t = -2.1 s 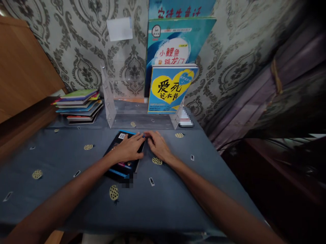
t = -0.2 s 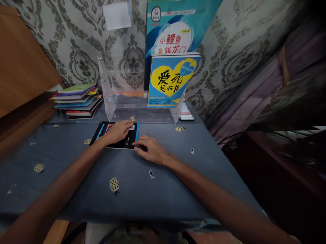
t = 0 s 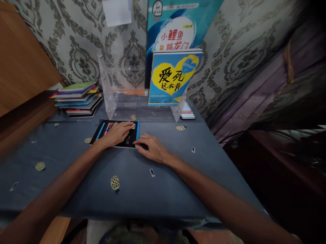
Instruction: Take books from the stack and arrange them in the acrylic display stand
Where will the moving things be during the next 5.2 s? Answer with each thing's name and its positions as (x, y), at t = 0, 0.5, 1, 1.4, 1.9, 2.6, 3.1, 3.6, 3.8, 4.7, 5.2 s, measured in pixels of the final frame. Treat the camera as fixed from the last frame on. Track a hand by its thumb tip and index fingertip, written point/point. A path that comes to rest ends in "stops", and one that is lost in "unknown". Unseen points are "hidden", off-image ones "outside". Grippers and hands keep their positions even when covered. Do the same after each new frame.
blue Earth book with black back cover: (117, 134) (116, 134) (116, 134) (116, 134) (116, 134) (116, 134) (116, 133) (117, 148) (117, 146) (116, 141) (116, 141)
left hand: (128, 131)/(135, 127) (129, 150)/(134, 141) (130, 147)/(134, 141) (130, 146)/(134, 141) (129, 144)/(133, 141) (128, 144)/(132, 140) (109, 128)/(108, 121) (110, 143)/(104, 147) (112, 142)/(105, 144) (108, 131)/(105, 135) (108, 131)/(106, 132)
right hand: (136, 146)/(132, 146) (137, 141)/(131, 144) (138, 138)/(132, 135) (139, 137)/(133, 134) (139, 137)/(133, 134) (137, 145)/(132, 144) (136, 147)/(132, 148) (140, 140)/(136, 138) (138, 137)/(132, 134) (128, 126)/(124, 126) (137, 124)/(129, 124)

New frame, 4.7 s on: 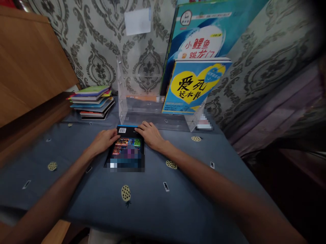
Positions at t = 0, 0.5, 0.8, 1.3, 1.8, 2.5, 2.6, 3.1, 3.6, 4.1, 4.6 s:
left hand: (120, 135)/(115, 139) (119, 135)/(117, 136) (123, 135)/(129, 132) (136, 135)/(145, 133) (137, 142)/(147, 141) (137, 144)/(148, 144) (137, 145)/(147, 145) (135, 153)/(146, 154) (133, 168)/(147, 168) (130, 177)/(147, 175) (128, 181)/(146, 174)
right hand: (139, 132)/(135, 131) (149, 131)/(140, 130) (150, 131)/(142, 127) (150, 131)/(142, 124) (150, 131)/(141, 127) (153, 142)/(140, 137) (154, 143)/(140, 137) (153, 143)/(140, 138) (154, 142)/(140, 138) (151, 151)/(138, 147) (151, 172)/(137, 167)

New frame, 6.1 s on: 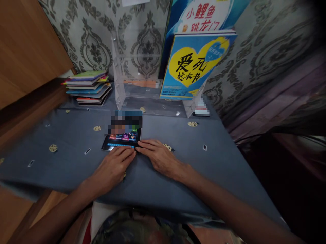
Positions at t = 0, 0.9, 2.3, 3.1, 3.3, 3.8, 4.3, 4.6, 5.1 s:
blue Earth book with black back cover: (124, 130) (124, 130) (120, 178) (123, 133) (123, 127) (127, 140) (126, 139) stops
left hand: (123, 162)/(137, 155) (134, 126)/(143, 123) (136, 157)/(148, 146) unknown
right hand: (147, 152)/(134, 150) (145, 153)/(136, 150) (130, 215)/(118, 208) (143, 138)/(134, 139) (140, 138)/(140, 143) (142, 144)/(142, 135) (139, 147)/(137, 137) stops

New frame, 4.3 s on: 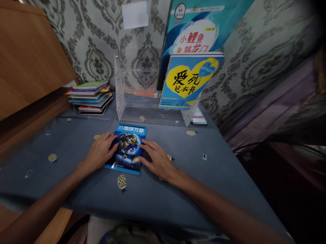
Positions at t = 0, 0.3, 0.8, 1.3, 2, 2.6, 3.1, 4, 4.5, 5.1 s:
left hand: (117, 143)/(119, 138) (116, 140)/(117, 137) (120, 133)/(123, 128) (131, 134)/(135, 128) (139, 132)/(146, 127) (137, 132)/(144, 121) (138, 136)/(145, 130) (137, 151)/(146, 149) (132, 174)/(146, 170) (126, 164)/(138, 158)
right hand: (139, 157)/(137, 146) (140, 155)/(137, 145) (140, 155)/(136, 145) (140, 156)/(137, 146) (140, 153)/(137, 142) (142, 136)/(140, 128) (149, 135)/(144, 126) (143, 136)/(140, 129) (142, 137)/(141, 129) (140, 140)/(141, 129)

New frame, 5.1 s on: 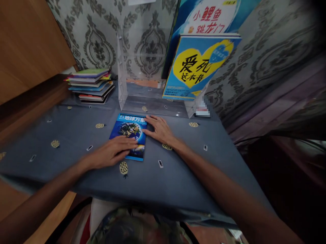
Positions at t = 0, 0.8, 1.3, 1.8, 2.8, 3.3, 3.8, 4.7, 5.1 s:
blue Earth book with black back cover: (127, 136) (127, 136) (127, 136) (127, 136) (127, 136) (127, 136) (127, 136) (128, 136) (137, 131)
left hand: (129, 151)/(140, 146) (122, 129)/(129, 123) (121, 130)/(129, 124) (122, 130)/(129, 124) (134, 168)/(137, 154) (111, 167)/(113, 149) (143, 179)/(142, 160) (117, 133)/(116, 130) (122, 131)/(125, 127)
right hand: (142, 130)/(143, 119) (126, 154)/(118, 149) (108, 157)/(101, 155) (126, 165)/(118, 161) (144, 167)/(134, 164) (143, 167)/(135, 164) (146, 165)/(138, 165) (145, 163)/(138, 162) (153, 145)/(154, 142)

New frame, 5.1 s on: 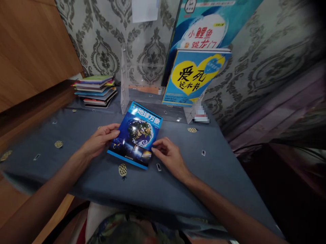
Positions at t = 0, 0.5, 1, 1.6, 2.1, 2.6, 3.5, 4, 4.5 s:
blue Earth book with black back cover: (137, 134) (156, 135) (147, 149) (147, 149) (147, 149) (147, 149) (147, 150) (145, 166) (142, 165)
left hand: (123, 133)/(126, 129) (130, 126)/(137, 125) (129, 138)/(137, 137) (129, 137)/(138, 137) (127, 142)/(140, 137) (151, 162)/(160, 151) (142, 184)/(155, 161) (131, 181)/(147, 182) unknown
right hand: (151, 148)/(152, 145) (166, 132)/(160, 128) (164, 143)/(150, 137) (151, 136)/(142, 127) (155, 136)/(150, 127) (157, 134)/(149, 127) (153, 143)/(150, 131) (157, 175)/(154, 149) (175, 185)/(161, 158)

